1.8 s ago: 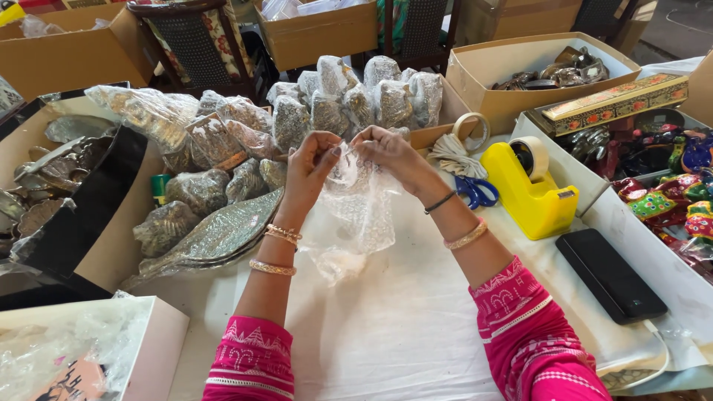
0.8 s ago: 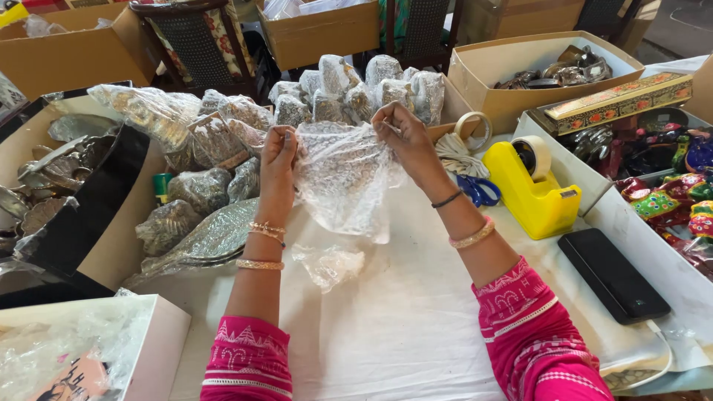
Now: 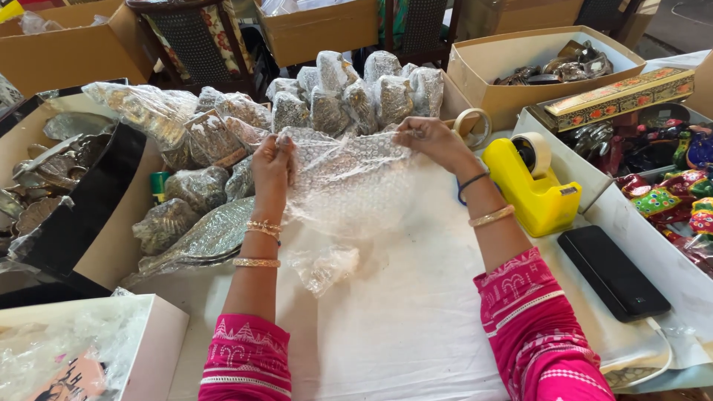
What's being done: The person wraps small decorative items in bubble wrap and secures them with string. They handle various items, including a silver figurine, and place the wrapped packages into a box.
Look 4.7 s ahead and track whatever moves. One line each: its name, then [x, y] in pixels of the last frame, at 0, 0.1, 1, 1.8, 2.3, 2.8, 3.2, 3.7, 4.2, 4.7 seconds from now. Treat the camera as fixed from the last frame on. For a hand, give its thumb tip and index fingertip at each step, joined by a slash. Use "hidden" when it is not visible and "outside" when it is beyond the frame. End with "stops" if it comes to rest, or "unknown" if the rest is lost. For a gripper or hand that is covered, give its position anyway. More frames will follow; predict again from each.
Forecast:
clear bubble wrap sheet: [348, 180] [354, 182] [366, 209] [386, 220] [389, 218] [375, 214] [372, 213] [368, 218] [370, 218] [373, 213]
left hand: [289, 138]/[296, 150] [294, 145]/[300, 150] [311, 159]/[304, 154] [375, 207]/[364, 185] [376, 211]/[356, 181] [354, 176]/[347, 170] [352, 171]/[347, 170] [345, 163]/[341, 168] [339, 163]/[337, 170] [346, 175]/[350, 176]
right hand: [391, 141]/[394, 139] [400, 135]/[400, 137] [358, 237]/[342, 199] [373, 185]/[373, 178] [372, 178]/[374, 174] [362, 169]/[360, 158] [354, 172]/[360, 166] [353, 175]/[356, 168] [349, 177]/[352, 173] [360, 168]/[361, 161]

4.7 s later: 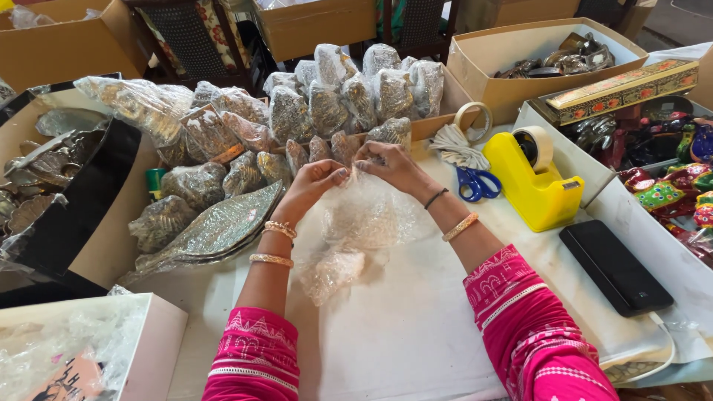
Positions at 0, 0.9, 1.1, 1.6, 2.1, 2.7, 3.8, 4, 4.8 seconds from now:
clear bubble wrap sheet: [372, 212] [378, 209] [380, 209] [385, 202] [398, 202] [401, 188] [375, 218] stops
small crumpled plastic scrap: [332, 274] [332, 274] [332, 274] [332, 274] [332, 274] [332, 274] [296, 174] [251, 226] hidden
left hand: [344, 173]/[348, 174] [334, 166]/[332, 164] [334, 165]/[332, 163] [337, 155]/[333, 150] [344, 236]/[357, 192] [338, 238]/[345, 191] [305, 177]/[289, 151] [260, 237]/[255, 207] outside
right hand: [359, 166]/[359, 159] [368, 174]/[378, 170] [373, 173]/[380, 169] [395, 160]/[404, 138] [414, 192]/[414, 169] [342, 255]/[349, 234] [369, 149]/[352, 164] [362, 175]/[359, 192] [386, 166]/[380, 181]

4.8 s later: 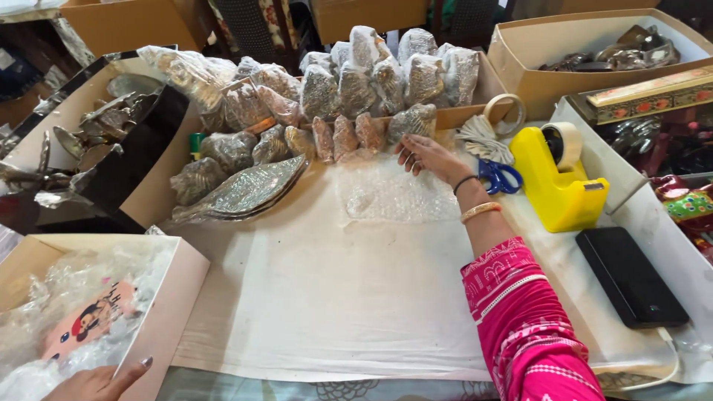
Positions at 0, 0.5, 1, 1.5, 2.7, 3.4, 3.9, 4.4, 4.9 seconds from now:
left hand: [116, 390]/[150, 358] [181, 296]/[150, 304] [385, 200]/[375, 187] [398, 208]/[395, 175] [380, 204]/[367, 175] [386, 221]/[378, 179] [369, 232]/[372, 180] [383, 203]/[381, 167] [398, 226]/[404, 189]
right hand: [405, 139]/[399, 154] [409, 172]/[414, 166] [427, 155]/[440, 146] [442, 141]/[443, 138] [449, 162]/[453, 150] [424, 208]/[398, 173] [424, 212]/[402, 173] [424, 206]/[407, 176] [509, 107]/[514, 98]

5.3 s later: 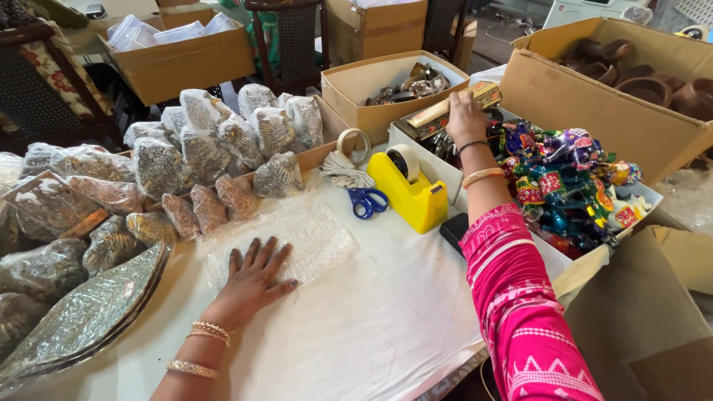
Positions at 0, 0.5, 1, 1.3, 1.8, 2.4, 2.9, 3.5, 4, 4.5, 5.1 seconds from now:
clear bubble wrap sheet: [287, 243] [287, 243] [287, 243] [287, 243] [287, 243] [251, 243] [260, 240] [252, 252] stops
long gold floral box: [451, 108] [454, 101] [388, 62] [370, 91] [345, 98] stops
shiny metal animal figurine: hidden hidden hidden hidden [439, 133] [430, 131] [426, 126] [358, 96] [263, 248] [266, 247] [250, 258]
white cloth rag: [344, 172] [344, 172] [344, 172] [344, 172] [344, 172] [344, 172] [344, 172] [344, 172] [344, 172] [332, 165] [235, 231]
left hand: [294, 285]/[288, 245] [293, 285]/[286, 246] [293, 285]/[286, 246] [293, 286]/[284, 248] [289, 284]/[282, 245] [295, 284]/[283, 239] [297, 280]/[315, 253] [278, 242]/[267, 216] [248, 239]/[260, 234] [249, 238]/[257, 235] [220, 241]/[247, 229]
right hand: [456, 105]/[455, 98] [425, 122]/[415, 106] [389, 82]/[390, 52] [373, 105]/[375, 81] [438, 145]/[440, 127] [426, 143]/[433, 122] [424, 139]/[429, 120] [351, 113]/[357, 86] [268, 237]/[240, 209] [343, 172]/[335, 163] [237, 248]/[230, 226]

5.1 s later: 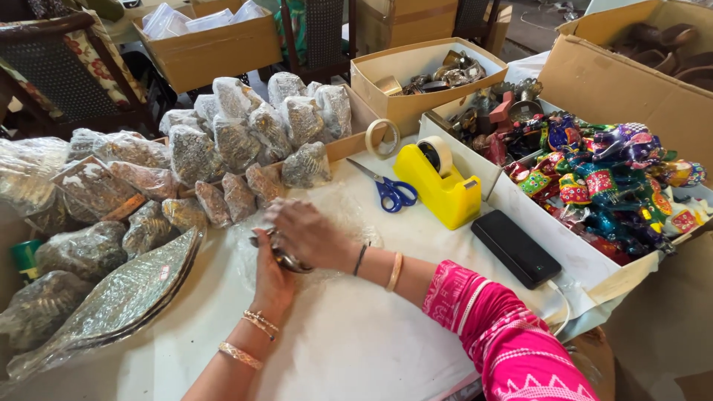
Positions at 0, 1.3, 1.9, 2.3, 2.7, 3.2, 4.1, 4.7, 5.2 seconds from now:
clear bubble wrap sheet: [312, 234] [312, 234] [312, 234] [312, 234] [312, 234] [312, 234] [312, 234] [312, 234] [300, 268]
shiny metal animal figurine: [284, 250] [292, 260] [281, 238] [298, 219] [295, 218] [296, 224] [287, 214] [306, 228] [307, 238]
white cloth rag: [273, 223] [285, 235] [297, 216] [310, 196] [325, 201] [383, 175] [400, 181] stops
left hand: [256, 231]/[282, 221] [269, 233]/[284, 234] [255, 228]/[264, 222] [271, 231]/[284, 204] [291, 235]/[278, 205] [293, 242]/[280, 209] [254, 231]/[265, 208] [270, 262]/[260, 226] [261, 255]/[246, 219]
right hand: [275, 240]/[268, 217] [285, 227]/[291, 228] [296, 226]/[293, 225] [306, 204]/[310, 202] [314, 203]/[307, 218] [372, 173]/[382, 174] [299, 206]/[295, 213] [314, 210]/[318, 224] [312, 222]/[321, 231]

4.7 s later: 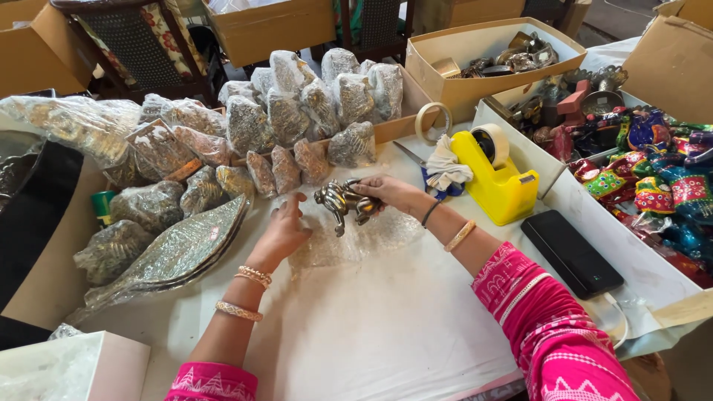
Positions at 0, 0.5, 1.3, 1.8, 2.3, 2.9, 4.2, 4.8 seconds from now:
clear bubble wrap sheet: [354, 232] [350, 229] [358, 225] [388, 226] [394, 218] [389, 214] [375, 217] [371, 218]
shiny metal animal figurine: [346, 204] [347, 214] [350, 216] [359, 218] [361, 217] [361, 216] [355, 215] [354, 216]
left hand: [310, 232]/[303, 198] [302, 225]/[291, 190] [287, 209]/[298, 185] [347, 232]/[359, 202] [368, 251]/[364, 215] [369, 255]/[365, 231] stops
right hand: [355, 187]/[358, 201] [353, 199]/[360, 209] [360, 202]/[365, 206] [362, 202]/[364, 202] [375, 186]/[378, 176] [369, 182]/[370, 177] [360, 216]/[348, 197] [335, 194]/[329, 172]

